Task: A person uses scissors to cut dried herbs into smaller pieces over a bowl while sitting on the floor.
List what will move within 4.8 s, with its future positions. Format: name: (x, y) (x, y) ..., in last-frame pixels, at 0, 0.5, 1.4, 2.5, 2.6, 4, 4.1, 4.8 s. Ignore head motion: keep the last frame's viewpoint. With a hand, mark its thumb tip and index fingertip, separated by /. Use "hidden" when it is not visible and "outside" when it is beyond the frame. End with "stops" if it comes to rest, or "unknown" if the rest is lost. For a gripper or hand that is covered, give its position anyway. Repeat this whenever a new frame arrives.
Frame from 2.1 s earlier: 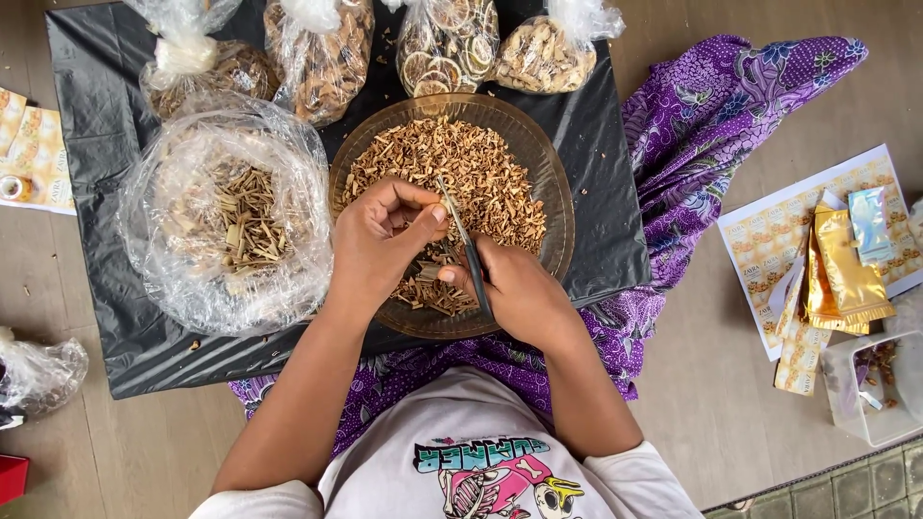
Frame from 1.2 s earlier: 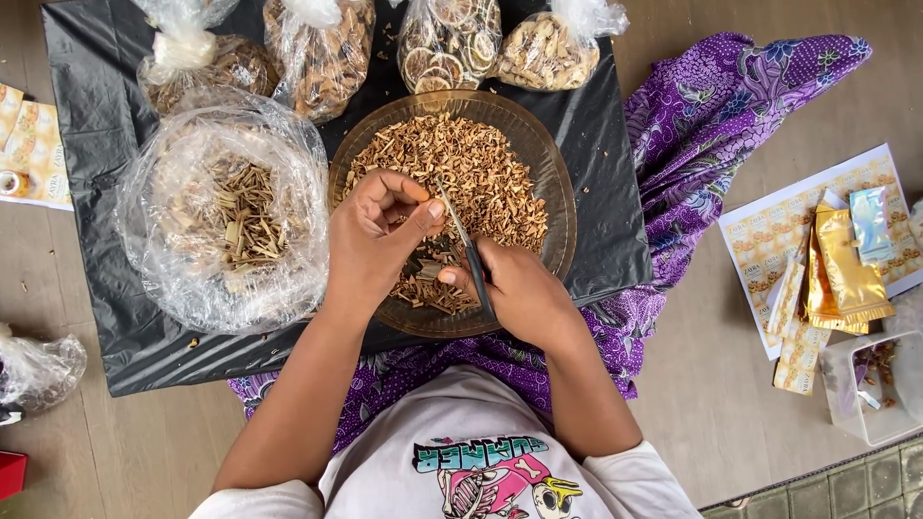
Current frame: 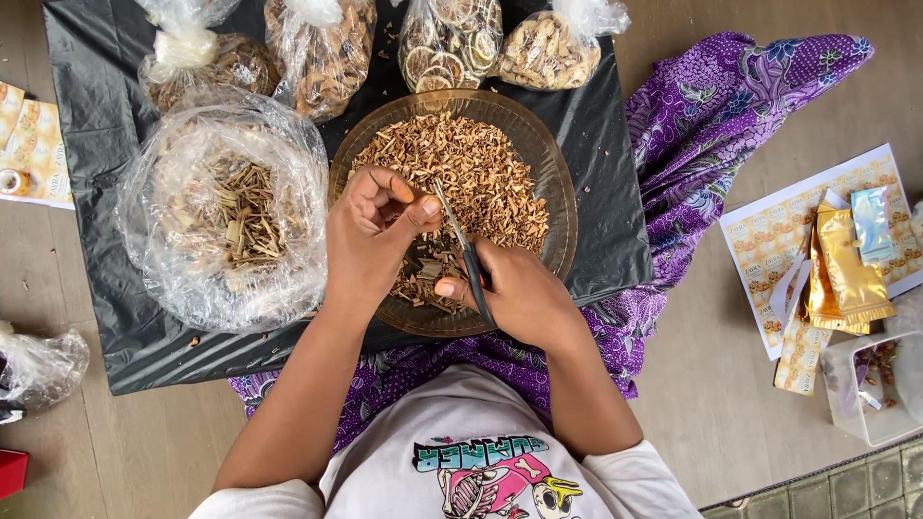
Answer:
black-handled scissors: (467, 249) (467, 248) (501, 229) (504, 226) (506, 227) (468, 246) stops
dried herb strip: hidden hidden hidden (469, 223) (471, 227) (434, 197) (431, 194) (439, 206)
left hand: (432, 199)/(410, 196) (429, 198)/(407, 206) (428, 274)/(431, 266) (462, 229)/(474, 214) (461, 229)/(475, 212) (437, 205)/(421, 177) (434, 203)/(423, 182) (437, 210)/(430, 200)
right hand: (445, 283)/(469, 277) (450, 274)/(473, 283) (468, 249)/(476, 252) (476, 239)/(482, 235) (474, 240)/(481, 234) (449, 270)/(472, 279) (448, 270)/(471, 279) (442, 278)/(462, 273)

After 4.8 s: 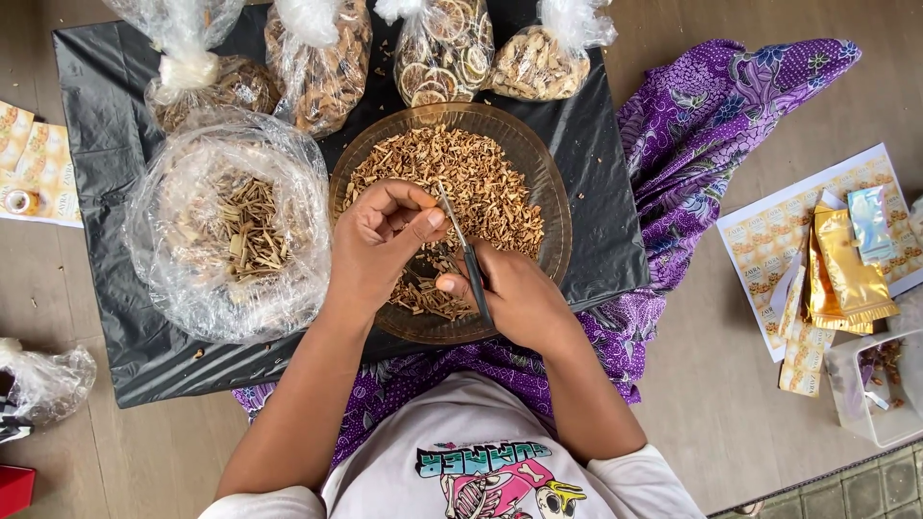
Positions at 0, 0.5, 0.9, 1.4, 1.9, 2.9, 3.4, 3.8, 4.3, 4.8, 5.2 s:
left hand: (439, 214)/(431, 204) (433, 213)/(425, 201) (431, 214)/(417, 199) (425, 212)/(399, 198) (425, 208)/(397, 199) (435, 224)/(436, 219) (433, 217)/(434, 217) stops

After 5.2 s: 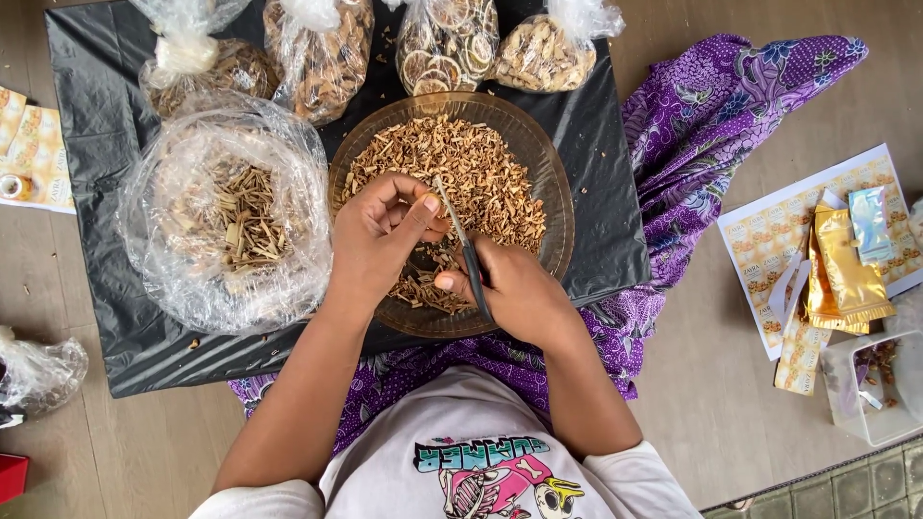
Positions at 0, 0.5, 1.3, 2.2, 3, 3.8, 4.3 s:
black-handled scissors: (467, 247) (514, 231) (512, 231) (473, 244) (472, 251) stops
left hand: (432, 202)/(432, 205) (446, 247)/(460, 242) (438, 259)/(447, 251) (444, 212)/(439, 204) (438, 202)/(433, 196) stops
right hand: (446, 274)/(468, 279) (483, 247)/(487, 253) (482, 247)/(484, 253) (450, 270)/(469, 260) (442, 285)/(467, 279) (448, 276)/(472, 285) (444, 284)/(467, 282)

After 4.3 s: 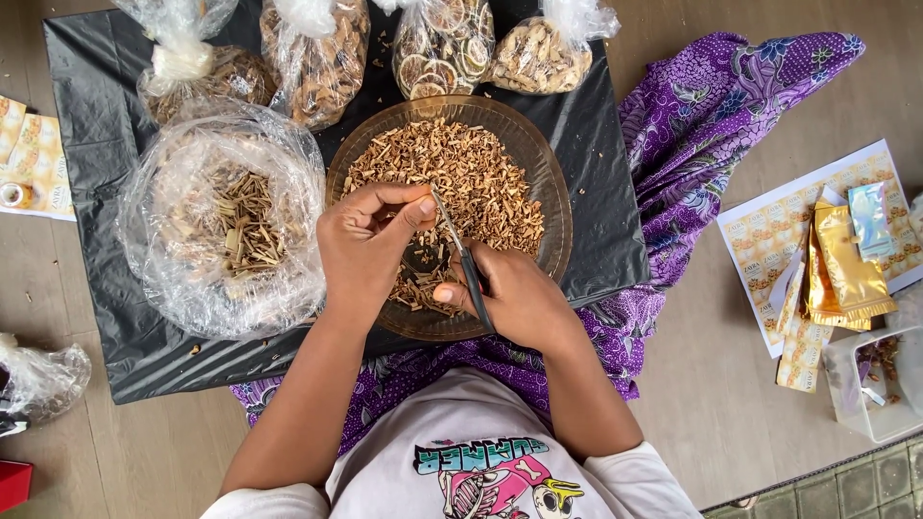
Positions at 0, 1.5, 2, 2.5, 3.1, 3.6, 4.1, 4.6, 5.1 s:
black-handled scissors: (464, 255) (499, 239) (521, 218) (532, 222) (519, 236) (487, 246) (470, 261) stops
dark brown dried bark piece: hidden hidden (418, 234) (458, 240) (468, 234) (432, 219) (448, 225) stops
left hand: (428, 205)/(424, 195) (437, 254)/(456, 254) (446, 228)/(449, 219) (457, 239)/(468, 234) (450, 233)/(458, 230) (415, 215)/(425, 222) (434, 223)/(434, 229) stops
right hand: (440, 286)/(463, 284) (465, 279)/(494, 226) (479, 236)/(495, 219) (469, 238)/(501, 218) (463, 241)/(490, 216) (447, 289)/(470, 248) (439, 303)/(473, 244) (447, 290)/(466, 287) (448, 289)/(468, 291)

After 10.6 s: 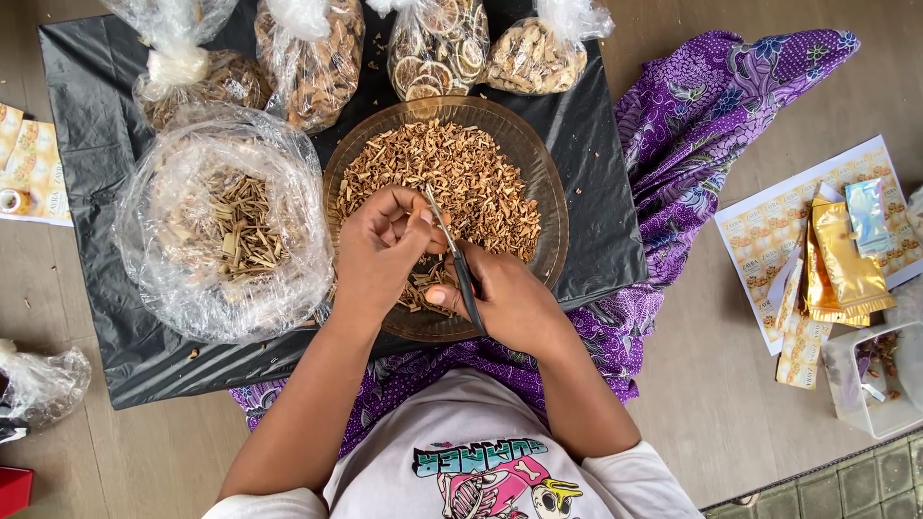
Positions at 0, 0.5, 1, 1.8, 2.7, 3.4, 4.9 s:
black-handled scissors: (459, 258) (456, 259) (456, 254) (464, 251) (478, 234) (467, 253) (463, 257)
left hand: (426, 215)/(432, 215) (419, 215)/(426, 213) (423, 218)/(427, 217) (424, 206)/(420, 181) (446, 277)/(448, 262) (437, 214)/(431, 201) (433, 217)/(423, 206)
right hand: (433, 289)/(454, 287) (431, 293)/(450, 276) (436, 280)/(457, 289) (441, 277)/(460, 284) (460, 255)/(483, 251) (429, 290)/(464, 240) (442, 283)/(465, 287)

